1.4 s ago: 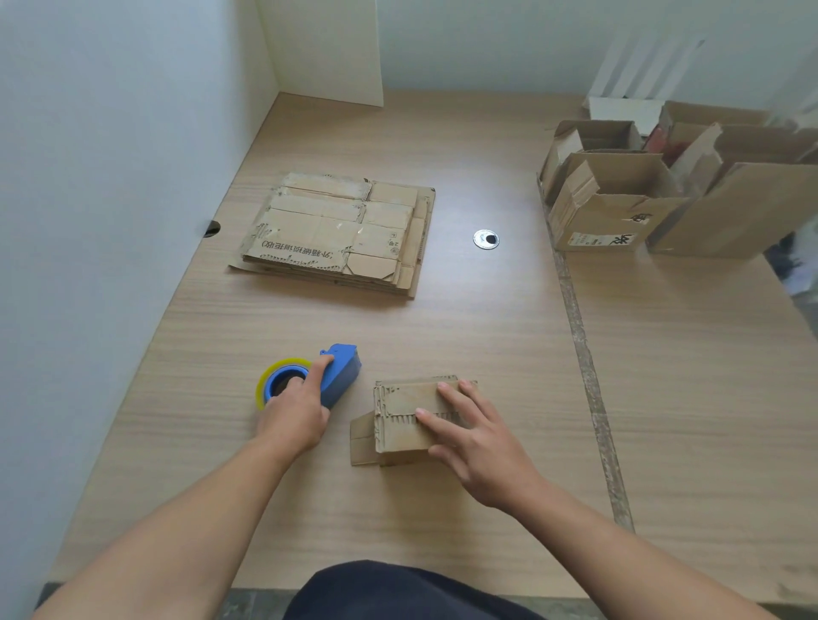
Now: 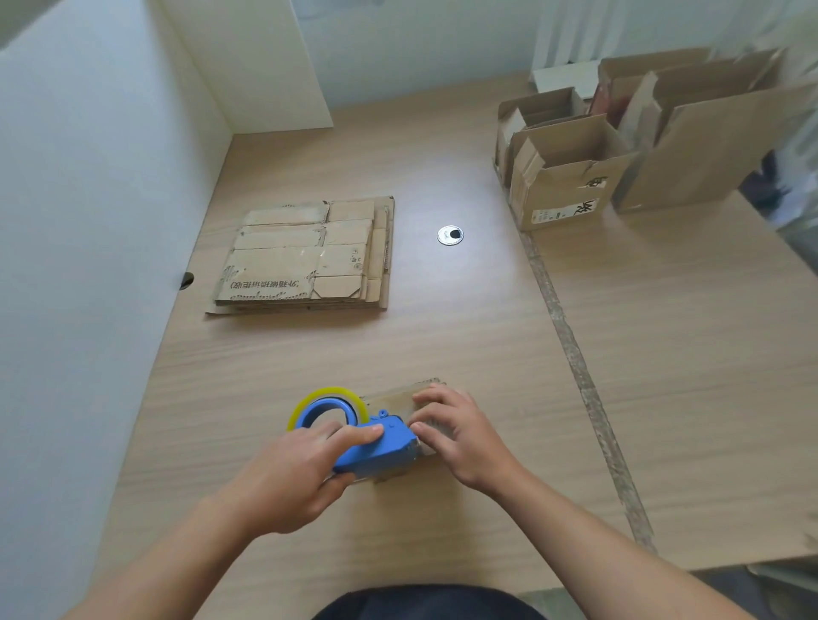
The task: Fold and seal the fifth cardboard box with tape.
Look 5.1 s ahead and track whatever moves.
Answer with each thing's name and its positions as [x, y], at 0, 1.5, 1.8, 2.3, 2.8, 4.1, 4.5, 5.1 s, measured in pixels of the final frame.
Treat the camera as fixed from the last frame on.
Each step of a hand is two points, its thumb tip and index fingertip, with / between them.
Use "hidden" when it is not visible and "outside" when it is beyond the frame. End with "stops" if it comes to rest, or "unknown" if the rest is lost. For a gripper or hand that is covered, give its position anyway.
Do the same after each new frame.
blue tape dispenser: [354, 436] [369, 427] [368, 427] [362, 432] [336, 435] [299, 474] [275, 459] [268, 451]
small cardboard box with a handwritten label: [400, 428] [416, 421] [416, 423] [405, 426] [405, 426] [377, 431] [348, 439] [353, 451]
left hand: [350, 472]/[376, 426] [363, 468]/[389, 425] [371, 467]/[392, 423] [365, 459]/[384, 403] [330, 444]/[363, 394] [312, 453]/[323, 435] [281, 438]/[292, 402] [268, 429]/[274, 394]
right hand: [412, 424]/[407, 427] [451, 401]/[455, 380] [436, 396]/[447, 396] [433, 399]/[425, 378] [436, 395]/[428, 381] [440, 397]/[419, 382] [392, 407]/[406, 360] [336, 462]/[373, 386]

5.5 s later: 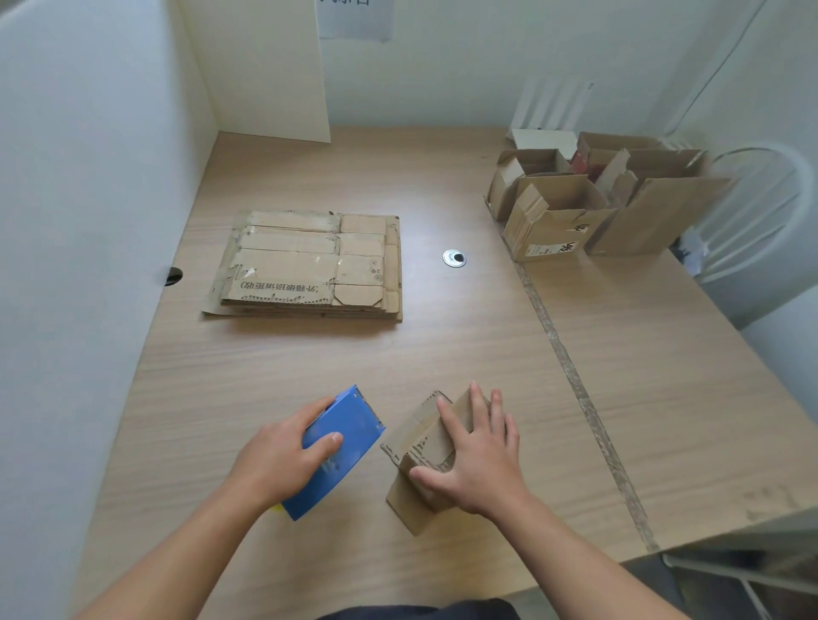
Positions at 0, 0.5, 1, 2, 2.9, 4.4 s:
blue tape dispenser: [331, 453] [332, 445] [330, 439] [356, 414] [359, 445] [362, 444]
small cardboard box with a handwritten label: [441, 458] [448, 458] [449, 433] [443, 420] [449, 414] [449, 414]
left hand: [332, 431]/[333, 394] [334, 425]/[334, 387] [332, 419]/[333, 381] [362, 442]/[378, 394] [360, 451]/[393, 394] [390, 435]/[402, 411]
right hand: [412, 470]/[438, 394] [441, 488]/[436, 399] [443, 474]/[445, 384] [439, 404]/[439, 362] [517, 414]/[518, 435] [472, 445]/[472, 453]

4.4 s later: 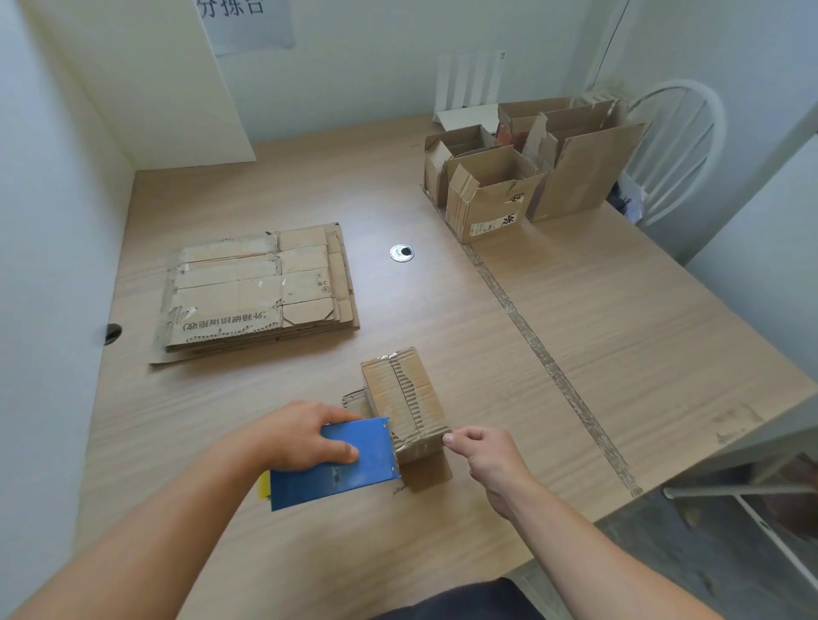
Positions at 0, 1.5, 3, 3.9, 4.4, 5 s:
blue tape dispenser: [330, 464] [315, 465] [296, 474] [285, 452] [274, 454] [285, 449]
small cardboard box with a handwritten label: [404, 412] [389, 407] [395, 412] [392, 406] [410, 433] [422, 404]
left hand: [356, 449]/[367, 421] [337, 454]/[343, 435] [305, 449]/[302, 410] [294, 446]/[285, 396] [280, 450]/[271, 397] [290, 452]/[284, 401]
right hand: [444, 436]/[445, 445] [400, 439]/[391, 412] [385, 449]/[383, 399] [385, 430]/[389, 363] [397, 436]/[376, 380] [384, 424]/[387, 391]

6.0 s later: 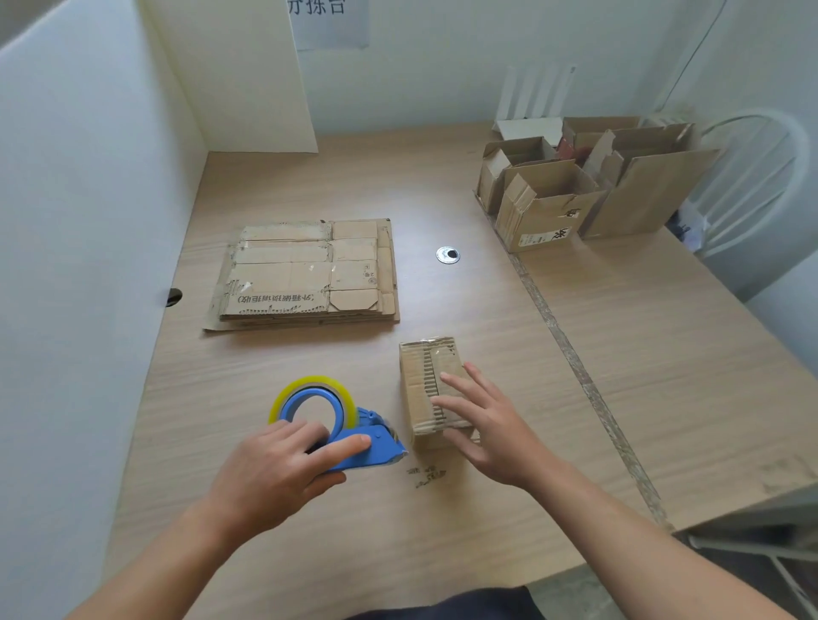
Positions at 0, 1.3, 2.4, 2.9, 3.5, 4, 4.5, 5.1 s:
blue tape dispenser: [335, 428] [366, 435] [362, 438] [371, 435] [371, 429] [373, 428] [373, 430] [363, 433]
left hand: [341, 470]/[360, 436] [366, 478]/[387, 437] [389, 428]/[401, 404] [395, 421]/[407, 404] [395, 417]/[404, 401] [396, 416]/[403, 398] [397, 418]/[405, 398] [381, 423]/[395, 400]
right hand: [445, 429]/[433, 399] [421, 425]/[408, 408] [479, 419]/[485, 422] [478, 419]/[481, 420] [465, 428]/[462, 435] [471, 422]/[473, 420] [470, 425]/[472, 408] [448, 425]/[436, 400]

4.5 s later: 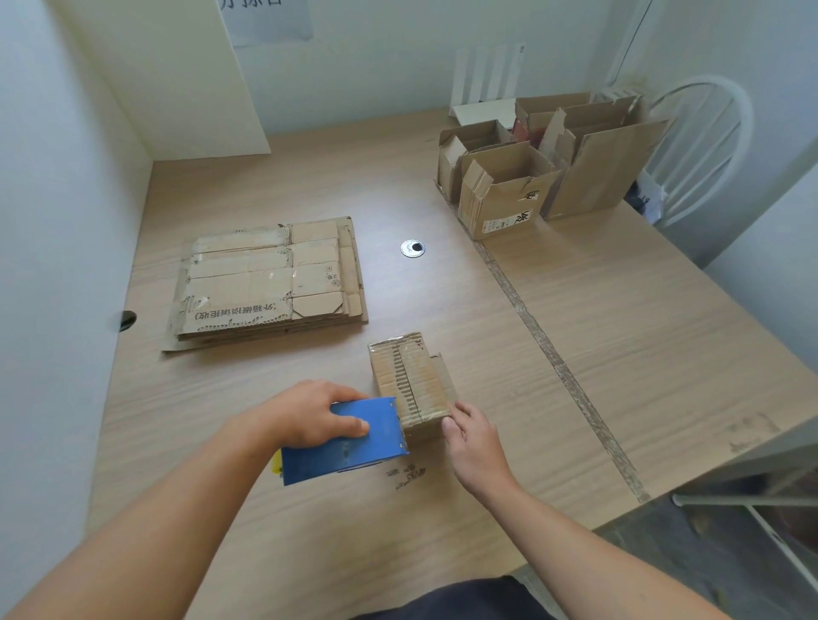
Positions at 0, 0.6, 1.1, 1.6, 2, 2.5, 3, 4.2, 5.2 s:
blue tape dispenser: [340, 440] [328, 445] [313, 459] [300, 450] [281, 445] [286, 455] [292, 450] stops
small cardboard box with a handwritten label: [410, 385] [403, 386] [401, 382] [395, 383] [396, 384] [394, 385] [395, 383] [409, 371] [424, 367]
left hand: [366, 423]/[374, 402] [349, 431]/[363, 406] [335, 433]/[346, 425] [327, 428]/[338, 410] [308, 417]/[307, 402] [322, 480]/[315, 420] [384, 440]/[382, 417] [393, 427]/[390, 397] [394, 341]/[391, 327]
right hand: [445, 420]/[446, 402] [421, 424]/[407, 399] [418, 423]/[404, 398] [418, 420]/[402, 395] [418, 417]/[401, 391] [418, 422]/[404, 392] [417, 422]/[404, 390] [440, 423]/[419, 394] [444, 399]/[431, 384]

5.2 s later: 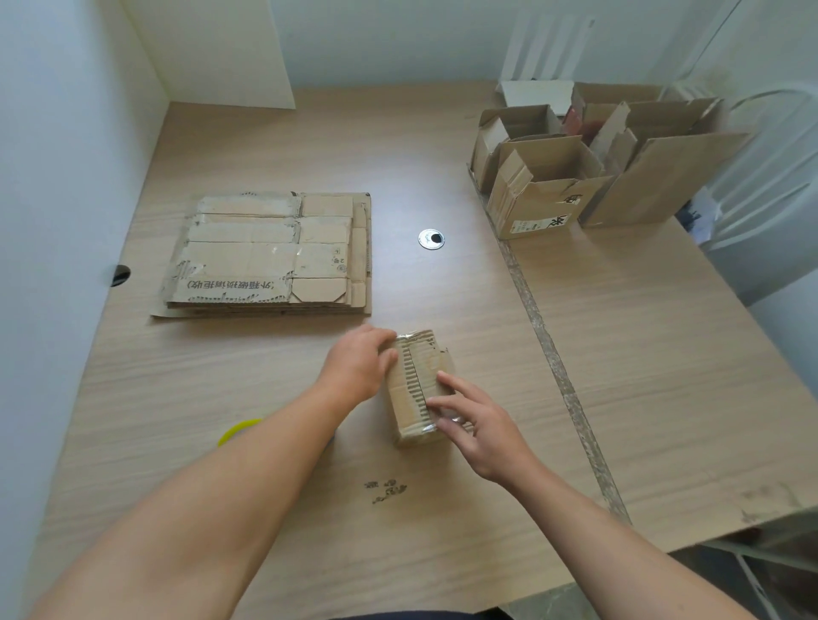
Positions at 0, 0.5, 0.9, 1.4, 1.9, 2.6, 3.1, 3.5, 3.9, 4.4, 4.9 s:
small cardboard box with a handwritten label: [419, 386] [440, 398] [445, 402] [451, 406] [440, 419] [436, 389] [424, 375] [429, 375] [428, 374] [430, 375] [419, 376]
left hand: [393, 346]/[392, 329] [404, 360]/[409, 347] [407, 364]/[408, 346] [407, 369]/[416, 366] [407, 393]/[408, 401] [397, 381]/[388, 349] [377, 399]/[375, 351] [355, 367]/[353, 335] [404, 352]/[412, 340] [395, 343]/[413, 322] [400, 361]/[414, 330]
right hand: [437, 420]/[426, 401] [475, 403]/[482, 393] [484, 398]/[491, 383] [480, 398]/[488, 382] [463, 415]/[472, 399] [483, 407]/[474, 388] [446, 408]/[488, 360] [451, 416]/[492, 355] [446, 421]/[484, 360] [451, 430]/[491, 360] [438, 436]/[488, 366]

